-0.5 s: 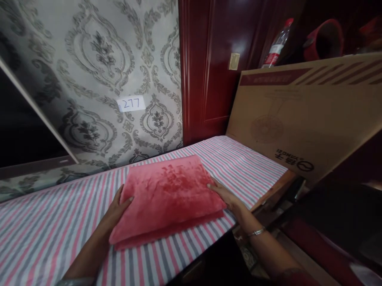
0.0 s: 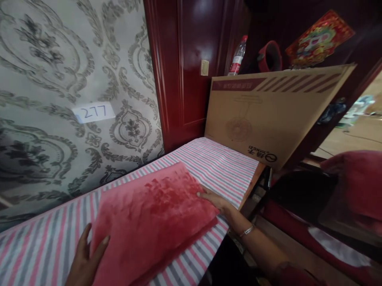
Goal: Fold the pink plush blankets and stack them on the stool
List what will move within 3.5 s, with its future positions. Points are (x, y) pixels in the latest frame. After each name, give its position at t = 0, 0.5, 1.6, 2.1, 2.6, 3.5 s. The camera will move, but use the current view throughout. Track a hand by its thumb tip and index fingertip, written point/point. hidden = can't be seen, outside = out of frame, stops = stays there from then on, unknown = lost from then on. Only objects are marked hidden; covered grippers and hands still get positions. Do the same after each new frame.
folded pink plush blanket: (152, 222) (152, 228) (156, 224) (158, 224) (127, 270) (126, 274)
left hand: (108, 232)/(89, 224) (107, 227)/(95, 221) (108, 237)/(91, 227) (109, 243)/(93, 223) unknown
right hand: (197, 196)/(190, 185) (200, 201)/(190, 186) (199, 203)/(191, 188) (198, 203)/(190, 187) (176, 257)/(184, 207) (181, 270)/(179, 221)

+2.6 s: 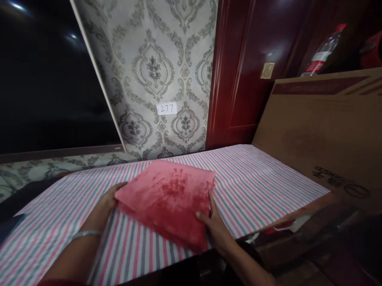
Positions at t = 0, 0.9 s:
right hand: (199, 206)/(212, 187) (201, 213)/(206, 193)

